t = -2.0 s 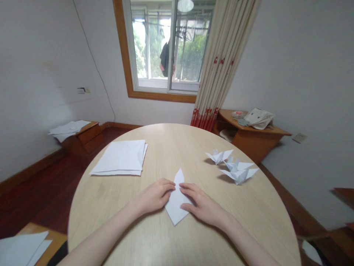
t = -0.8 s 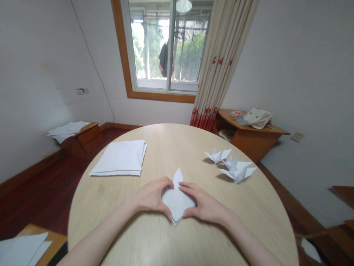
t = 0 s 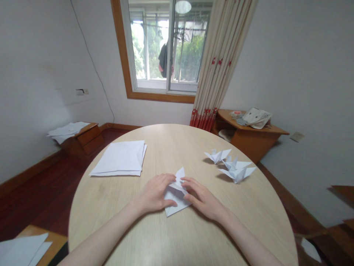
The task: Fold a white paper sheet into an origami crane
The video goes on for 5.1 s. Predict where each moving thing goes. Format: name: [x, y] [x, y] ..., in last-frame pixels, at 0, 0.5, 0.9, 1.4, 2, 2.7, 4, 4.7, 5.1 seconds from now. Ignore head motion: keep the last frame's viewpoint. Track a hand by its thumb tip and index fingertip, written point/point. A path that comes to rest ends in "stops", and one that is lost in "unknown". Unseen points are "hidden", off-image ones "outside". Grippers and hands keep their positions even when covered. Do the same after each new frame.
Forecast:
white paper being folded: [177, 195] [177, 193] [179, 194] [178, 194] [178, 195] [178, 194] [180, 188] stops
left hand: [176, 204]/[177, 182] [178, 209]/[175, 171] [181, 212]/[178, 175] [182, 214]/[176, 186] [182, 212]/[176, 190] [181, 212]/[173, 185] [174, 196]/[172, 191] [179, 201]/[173, 192] [178, 200]/[173, 192]
right hand: [184, 194]/[180, 189] [189, 188]/[185, 179] [192, 185]/[183, 179] [188, 186]/[181, 178] [185, 192]/[181, 196] [186, 191]/[183, 193] [189, 196]/[187, 199] [186, 195]/[185, 197] [186, 196]/[184, 195]

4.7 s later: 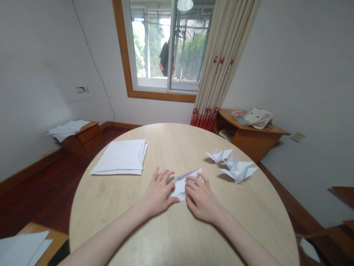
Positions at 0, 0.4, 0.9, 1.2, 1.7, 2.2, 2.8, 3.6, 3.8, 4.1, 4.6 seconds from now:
left hand: [179, 200]/[174, 191] [179, 200]/[173, 191] [177, 199]/[173, 190] [176, 199]/[172, 189] [167, 186]/[171, 185] [173, 190]/[174, 192] [174, 191]/[179, 183] [181, 198]/[181, 185] [182, 202]/[181, 185] stops
right hand: [187, 195]/[185, 197] [187, 196]/[184, 195] [189, 190]/[186, 190] [188, 187]/[182, 184] [185, 192]/[179, 188] [187, 195]/[180, 192] [190, 193]/[181, 184] [186, 194]/[178, 182] [186, 195]/[178, 181] [186, 195]/[180, 181] [184, 195]/[182, 180]

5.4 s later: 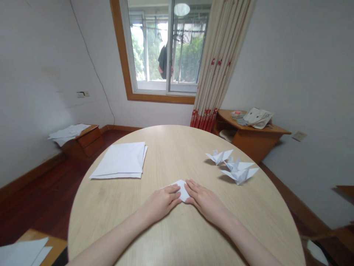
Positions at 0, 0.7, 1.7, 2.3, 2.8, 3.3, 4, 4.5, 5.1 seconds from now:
left hand: [180, 200]/[183, 198] [178, 196]/[177, 198] [178, 197]/[178, 198] [179, 199]/[183, 195] [179, 197]/[184, 194] [174, 197]/[180, 193] [185, 204]/[178, 189] [176, 196]/[179, 187] [173, 191]/[182, 188]
right hand: [185, 199]/[182, 185] [186, 194]/[182, 195] [186, 194]/[178, 187] [188, 194]/[178, 185] [189, 193]/[180, 185] [186, 195]/[181, 190] [191, 195]/[181, 192] [191, 196]/[182, 196] [191, 198]/[183, 204]

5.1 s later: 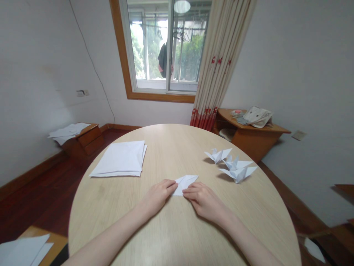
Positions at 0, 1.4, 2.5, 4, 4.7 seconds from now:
white paper being folded: [180, 186] [181, 190] [180, 191] [181, 192] [180, 196]
left hand: [172, 189]/[180, 186] [177, 194]/[181, 194] [177, 193]/[180, 190] [178, 194]/[181, 196] [174, 191]/[179, 192]
right hand: [189, 196]/[182, 201] [186, 191]/[183, 195] [185, 191]/[183, 192] [185, 194]/[183, 197] [185, 189]/[183, 191]

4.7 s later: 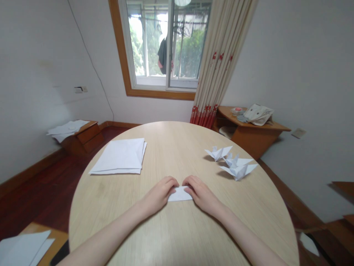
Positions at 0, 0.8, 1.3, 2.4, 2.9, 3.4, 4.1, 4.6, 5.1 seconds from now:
right hand: [186, 187]/[183, 189] [187, 189]/[185, 190] [189, 188]/[186, 191] [184, 194]/[184, 196] [185, 190]/[182, 194] [185, 188]/[181, 193] [186, 187]/[181, 187] [184, 190]/[176, 182] [183, 190]/[177, 178]

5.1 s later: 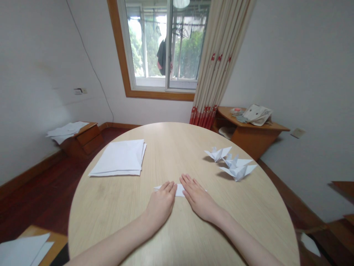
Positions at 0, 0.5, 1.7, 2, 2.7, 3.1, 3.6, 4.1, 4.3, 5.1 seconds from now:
white paper being folded: [180, 191] [179, 190] [180, 199] [180, 200] [180, 199] [180, 199] [178, 202] stops
left hand: [169, 194]/[178, 187] [174, 191]/[177, 184] [173, 188]/[177, 183] [172, 189]/[177, 188] [172, 197]/[177, 191] [174, 196]/[177, 193] [175, 192]/[177, 192] [174, 192]/[179, 173] [173, 191]/[180, 177] [177, 195]/[177, 183]
right hand: [183, 192]/[177, 179] [184, 193]/[178, 180] [184, 197]/[175, 191] [188, 198]/[174, 192] [187, 197]/[175, 190] [185, 194]/[176, 191] [184, 191]/[174, 189] [185, 189]/[179, 173] [184, 190]/[176, 178] [184, 190]/[175, 181]

